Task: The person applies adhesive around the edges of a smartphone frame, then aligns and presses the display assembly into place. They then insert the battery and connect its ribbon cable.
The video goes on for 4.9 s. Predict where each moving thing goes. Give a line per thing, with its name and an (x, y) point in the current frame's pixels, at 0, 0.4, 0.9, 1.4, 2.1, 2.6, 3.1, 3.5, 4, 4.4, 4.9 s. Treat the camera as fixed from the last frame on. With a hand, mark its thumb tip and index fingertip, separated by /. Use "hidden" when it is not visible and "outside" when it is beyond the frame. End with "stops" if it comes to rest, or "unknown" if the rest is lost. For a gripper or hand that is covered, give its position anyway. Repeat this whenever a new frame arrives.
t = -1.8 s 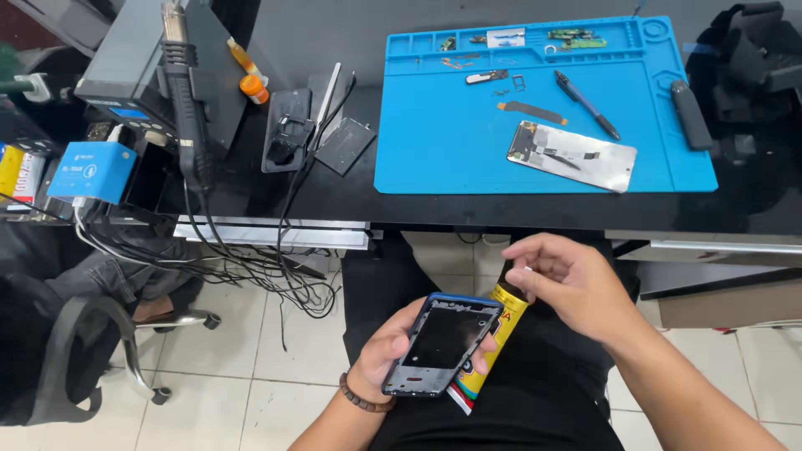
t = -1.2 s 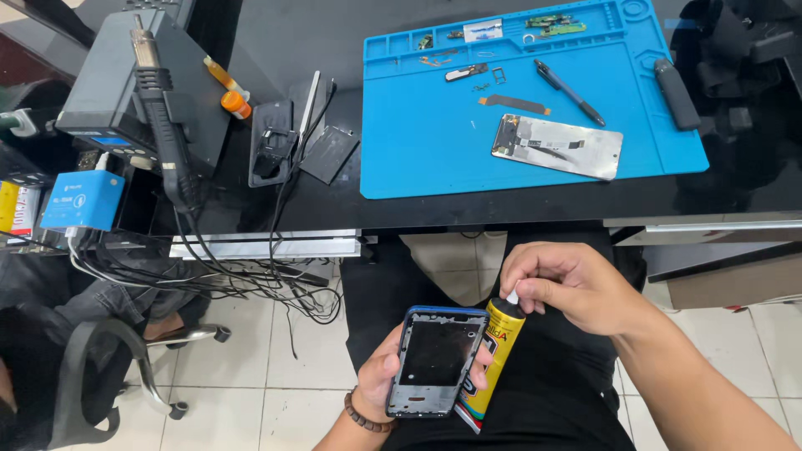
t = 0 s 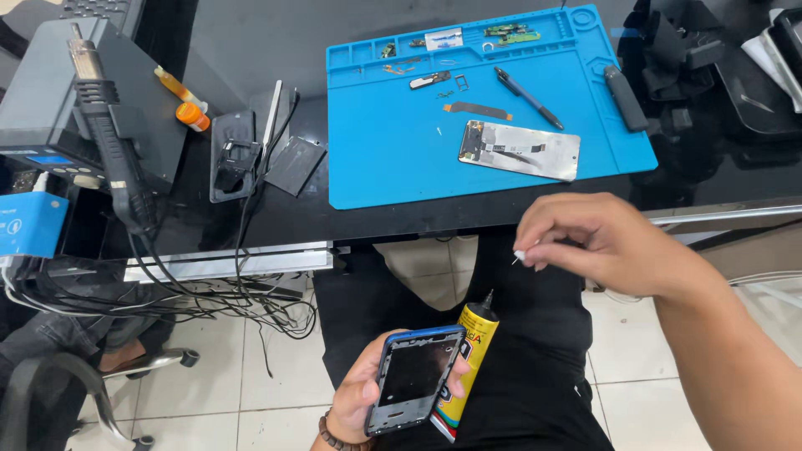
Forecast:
blue-edged smartphone frame: (415, 380) (408, 363) (418, 335) (407, 337) (429, 328) (443, 353) (445, 356) (443, 357) (443, 358) (443, 354) (423, 335)
yellow T-7000 glue tube: (465, 366) (462, 353) (472, 334) (590, 300) (685, 243) (586, 300) (587, 304) (583, 305) (588, 306) (588, 306) (555, 309)
small white glue cap with pin: (519, 256) (560, 210) (598, 169) stops
left hand: (376, 383)/(427, 342) (368, 367)/(436, 322) (374, 328)/(450, 286) (362, 327)/(429, 283) (394, 311)/(444, 275) (403, 355)/(453, 289) (405, 361)/(452, 291) (404, 361)/(451, 292) (404, 364)/(450, 292) (413, 360)/(448, 290) (422, 307)/(421, 288)
right hand: (529, 256)/(523, 259) (602, 145)/(605, 145) (480, 302)/(472, 295) (525, 279)/(576, 249) (635, 221)/(660, 187) (529, 313)/(523, 265) (526, 317)/(519, 270) (518, 314)/(514, 269) (521, 310)/(519, 270) (521, 309)/(518, 269) (490, 309)/(493, 270)

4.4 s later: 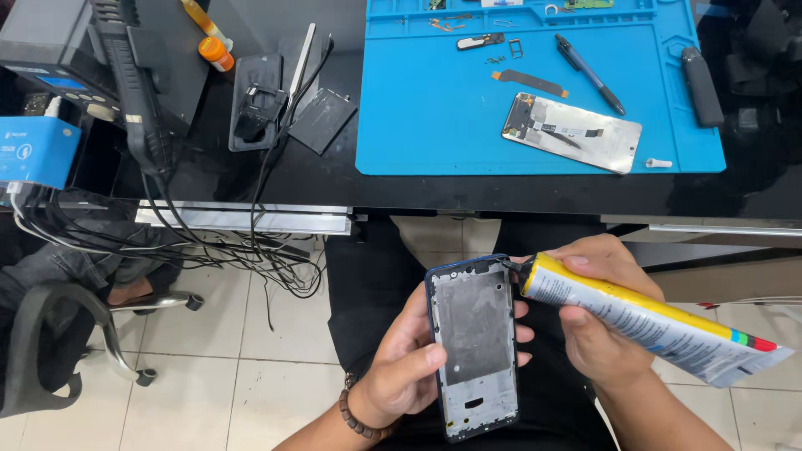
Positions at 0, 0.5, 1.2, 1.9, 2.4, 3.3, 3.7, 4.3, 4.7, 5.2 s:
blue-edged smartphone frame: (472, 347) (451, 322) (428, 270) (395, 153) stops
yellow T-7000 glue tube: (648, 318) (606, 316) (538, 259) (498, 147) (488, 129) (465, 155) (478, 157) (475, 150) (470, 154) (468, 173)
left hand: (443, 351)/(483, 277) (453, 293)/(452, 272) (428, 238)/(426, 222) (396, 125)/(379, 137) stops
right hand: (566, 310)/(567, 266) (529, 305)/(537, 262) (479, 243)/(497, 211) (448, 143)/(468, 107) (445, 132)/(461, 99) (435, 145)/(444, 119) (442, 151)/(458, 127) (437, 142)/(453, 114) (434, 146)/(447, 120) (436, 163)/(446, 140)

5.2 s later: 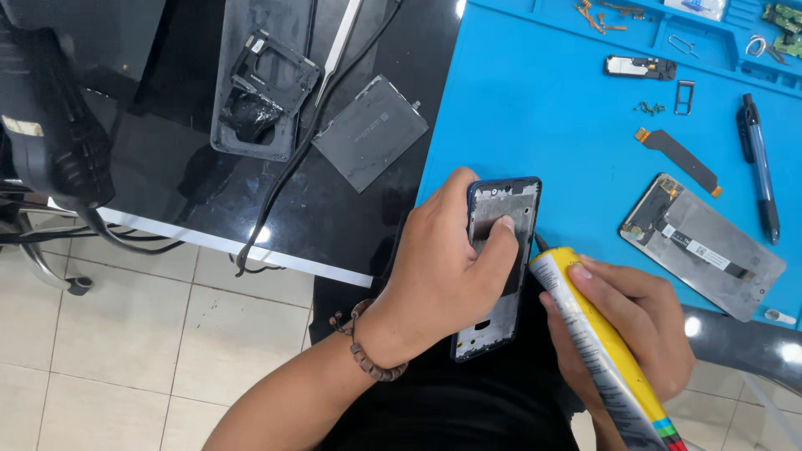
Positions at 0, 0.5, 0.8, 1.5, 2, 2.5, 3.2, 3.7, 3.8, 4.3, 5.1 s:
blue-edged smartphone frame: (496, 268) (493, 272) (491, 274) (493, 270) (490, 275) (466, 248) (449, 252) (445, 246) (444, 247) stops
yellow T-7000 glue tube: (603, 351) (591, 378) (586, 397) (574, 439) outside outside (668, 313) (663, 307) (661, 306) (655, 310) (624, 354)
left hand: (508, 217)/(477, 229) (506, 220)/(474, 232) (506, 221)/(483, 220) (508, 224)/(473, 158) (499, 239)/(467, 160) (439, 212)/(418, 222) (410, 247)/(386, 226) (409, 242)/(377, 211) (410, 243)/(377, 210) (410, 247)/(360, 183) (408, 245)/(386, 184)
right hand: (545, 290)/(575, 273) (538, 324)/(564, 302) (538, 345)/(560, 320) (529, 401)/(553, 372) (522, 434)/(551, 405) (667, 418)/(689, 377) (585, 269)/(609, 231) (573, 259)/(591, 225) (573, 258)/(590, 224) (571, 258)/(591, 227) (553, 294)/(572, 265)

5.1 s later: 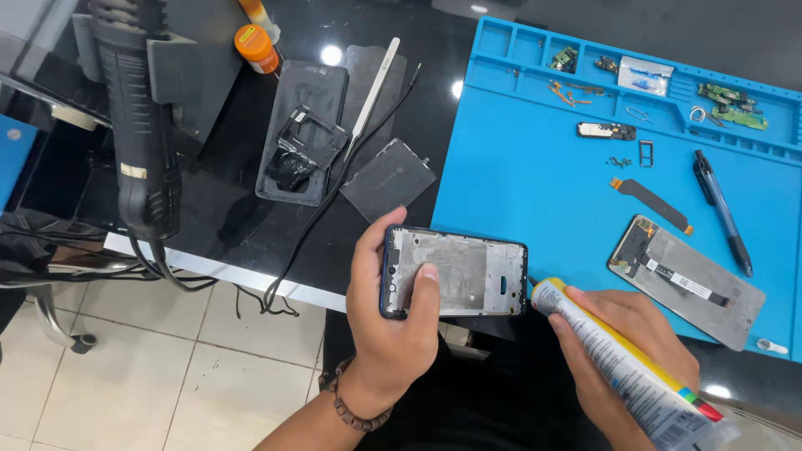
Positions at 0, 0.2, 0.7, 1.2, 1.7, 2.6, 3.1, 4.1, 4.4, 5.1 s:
blue-edged smartphone frame: (454, 273) (454, 272) (459, 276) (470, 286) (465, 307) (488, 291) stops
yellow T-7000 glue tube: (623, 365) (625, 377) (629, 395) (735, 360) (741, 362) (672, 285) (654, 282) (647, 286) (647, 288) (651, 291)
left hand: (424, 268)/(405, 217) (426, 267)/(406, 217) (430, 270)/(413, 217) (423, 293)/(410, 226) (416, 322)/(403, 273) (492, 325)/(455, 216) (493, 320)/(455, 216) stops
right hand: (554, 314)/(568, 286) (557, 331)/(569, 303) (553, 353)/(562, 320) (681, 327)/(683, 288) (677, 326)/(676, 288) (576, 262)/(595, 236) (565, 256)/(582, 228) (559, 257)/(579, 232) (559, 258)/(578, 233) (563, 260)/(583, 237)

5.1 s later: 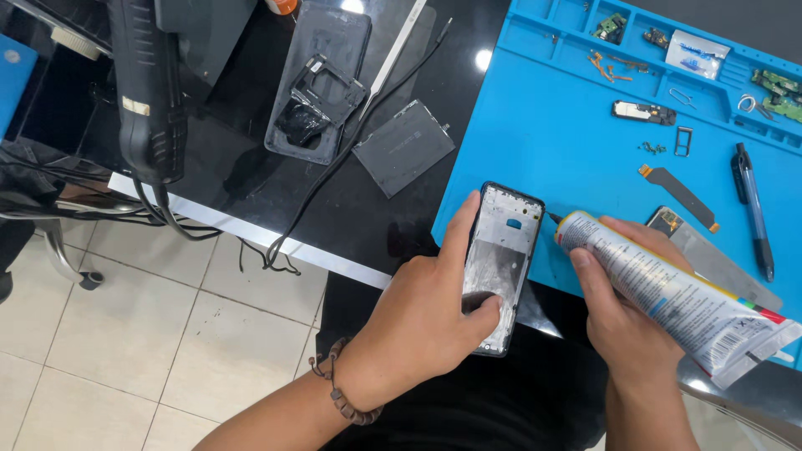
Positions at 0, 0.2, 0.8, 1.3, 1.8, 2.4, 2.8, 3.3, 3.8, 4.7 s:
blue-edged smartphone frame: (500, 269) (500, 270) (500, 269) (499, 271) (499, 273) (502, 280) (504, 287) (513, 278) (534, 179) (541, 174)
yellow T-7000 glue tube: (670, 291) (667, 290) (641, 319) (613, 371) (595, 407) outside outside (757, 432) (701, 299) (675, 281)
left hand: (502, 302)/(475, 192) (499, 302)/(475, 193) (499, 301)/(473, 192) (496, 305)/(473, 195) (496, 306)/(473, 196) (495, 308)/(478, 197) (497, 316)/(483, 201) (502, 308)/(489, 188) (523, 227)/(499, 130) (522, 223)/(505, 135)
right hand: (580, 249)/(606, 228) (577, 249)/(602, 225) (565, 259)/(586, 245) (546, 303)/(570, 283) (535, 346)/(553, 330) (510, 405)/(535, 383) (609, 412)/(620, 376) (657, 379)/(701, 357) (591, 280)/(645, 251) (573, 270)/(616, 261)

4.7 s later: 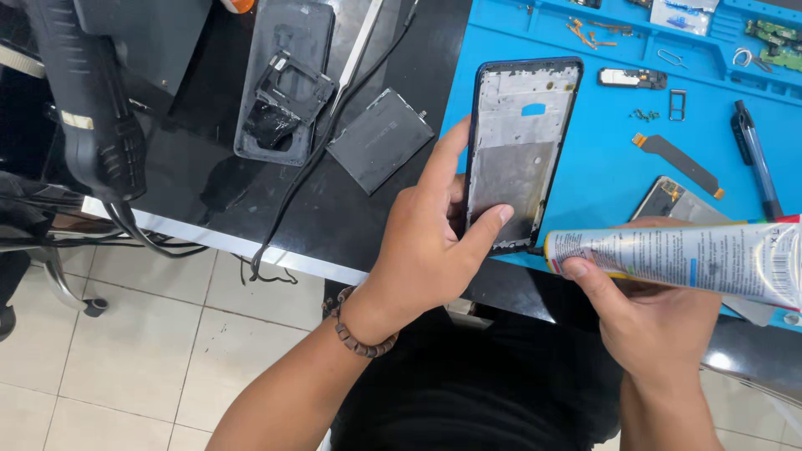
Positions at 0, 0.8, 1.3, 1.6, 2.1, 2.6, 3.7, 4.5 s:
blue-edged smartphone frame: (519, 155) (559, 179) (617, 239) (595, 314) (499, 352) outside outside outside
yellow T-7000 glue tube: (677, 257) outside outside outside outside (647, 450) outside outside
small white glue cap with pin: (793, 319) (793, 319) (793, 319) (793, 319) (793, 319) (793, 319) hidden outside
left hand: (504, 210)/(477, 117) (489, 230)/(544, 99) (506, 247)/(629, 112) (531, 284)/(545, 109) (508, 320)/(487, 230) outside outside outside
right hand: (568, 254)/(612, 241) (779, 336)/outside outside outside outside/(677, 391) (645, 442)/(623, 394) (796, 372)/outside outside

